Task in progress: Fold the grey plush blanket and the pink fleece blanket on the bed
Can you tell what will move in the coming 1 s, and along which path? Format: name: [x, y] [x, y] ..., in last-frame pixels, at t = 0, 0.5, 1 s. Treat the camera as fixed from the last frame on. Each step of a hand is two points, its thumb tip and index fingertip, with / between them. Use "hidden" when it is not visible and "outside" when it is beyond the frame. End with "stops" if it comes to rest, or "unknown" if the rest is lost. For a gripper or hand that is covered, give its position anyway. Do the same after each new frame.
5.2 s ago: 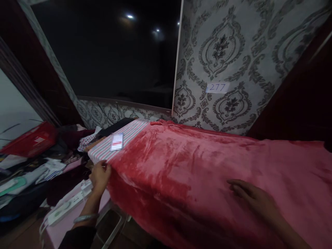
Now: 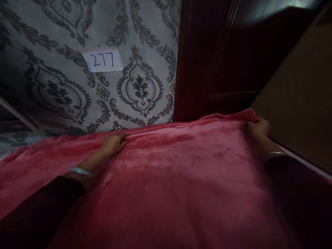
left hand: [125, 140]/[127, 137] [119, 135]/[121, 133] [116, 137]/[119, 133]

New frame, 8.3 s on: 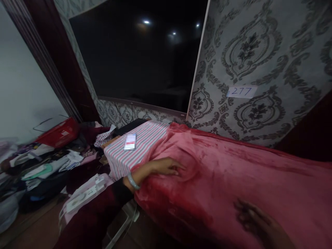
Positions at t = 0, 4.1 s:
left hand: [173, 163]/[173, 159] [151, 148]/[149, 148]

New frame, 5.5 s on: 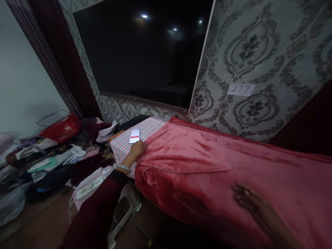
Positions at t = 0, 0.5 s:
left hand: [145, 143]/[142, 144] [149, 136]/[150, 136]

